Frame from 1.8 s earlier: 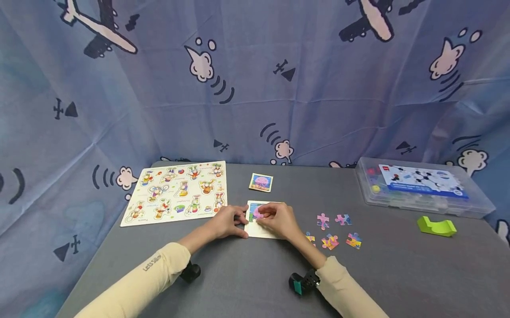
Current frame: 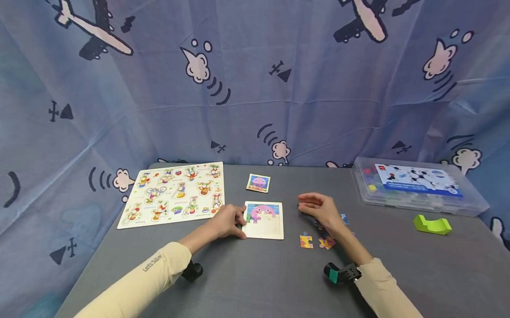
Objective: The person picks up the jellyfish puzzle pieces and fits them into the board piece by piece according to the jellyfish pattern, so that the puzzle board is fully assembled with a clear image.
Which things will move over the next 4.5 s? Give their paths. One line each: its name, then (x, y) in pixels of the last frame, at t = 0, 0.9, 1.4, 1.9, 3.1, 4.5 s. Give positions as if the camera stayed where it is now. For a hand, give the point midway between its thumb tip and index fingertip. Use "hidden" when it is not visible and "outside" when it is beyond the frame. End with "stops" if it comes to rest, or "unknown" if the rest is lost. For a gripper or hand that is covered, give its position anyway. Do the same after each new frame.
pink jigsaw piece: (320, 220) (320, 220) (320, 220) (322, 212) (304, 213) (265, 215)
right hand: (307, 203) (332, 219) (331, 219) (334, 213) (317, 212) (279, 214)

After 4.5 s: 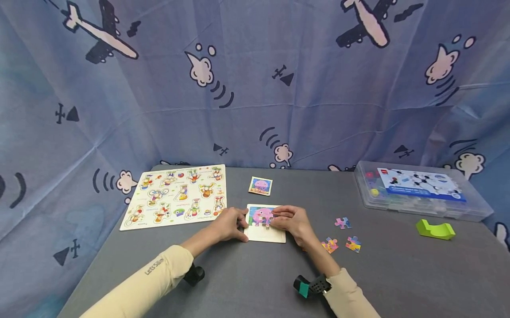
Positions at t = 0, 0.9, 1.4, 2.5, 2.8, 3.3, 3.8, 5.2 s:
right hand: (281, 217) (277, 220) (276, 216) (301, 208) (325, 209) (354, 214) (357, 220) (361, 221)

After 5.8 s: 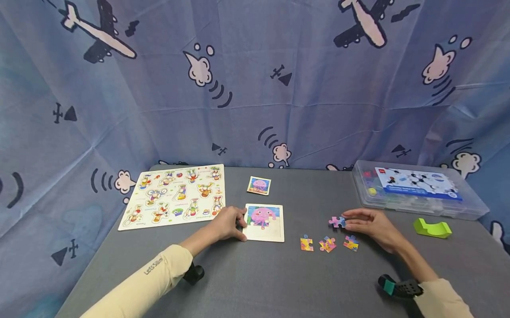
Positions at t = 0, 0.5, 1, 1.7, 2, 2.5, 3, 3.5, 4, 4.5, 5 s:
pink and blue jigsaw piece: (337, 222) (331, 220) (323, 218) (304, 216) (294, 215) (280, 218) (274, 220) stops
right hand: (353, 221) (347, 221) (338, 218) (319, 215) (310, 215) (295, 216) (287, 218) (287, 220) (287, 217) (289, 214) (307, 216)

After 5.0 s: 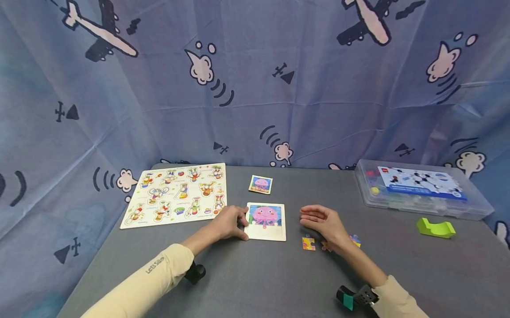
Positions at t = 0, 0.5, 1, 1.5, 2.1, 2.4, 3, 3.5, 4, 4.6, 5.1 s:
yellow-orange corner jigsaw piece with blue tab: (308, 243) (308, 243) (308, 243) (308, 242) (310, 237) (310, 234) (301, 231) (291, 229) (280, 228) (266, 227) (258, 227)
right hand: (309, 215) (321, 225) (322, 241) (320, 242) (323, 237) (325, 232) (315, 229) (305, 229) (295, 228) (280, 227) (272, 226)

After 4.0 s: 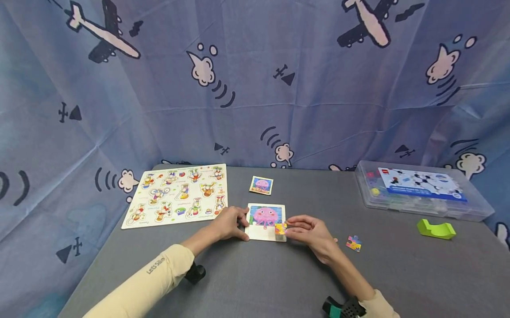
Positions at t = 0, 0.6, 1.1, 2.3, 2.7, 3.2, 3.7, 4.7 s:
yellow-orange corner jigsaw piece with blue tab: (280, 229) (267, 227) (259, 227) (254, 229) stops
right hand: (295, 228) (280, 227) (272, 226) (267, 226) (265, 226) (268, 223) (308, 223) (340, 238)

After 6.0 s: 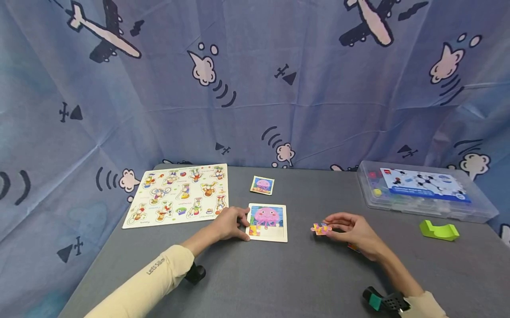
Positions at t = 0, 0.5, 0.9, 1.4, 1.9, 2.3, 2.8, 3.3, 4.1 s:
orange and pink edge jigsaw piece: (321, 229) (303, 229) (288, 228) (272, 227) (267, 228) stops
right hand: (333, 226) (316, 227) (299, 225) (284, 225) (277, 229) (277, 228) (276, 230) (277, 226) (304, 216)

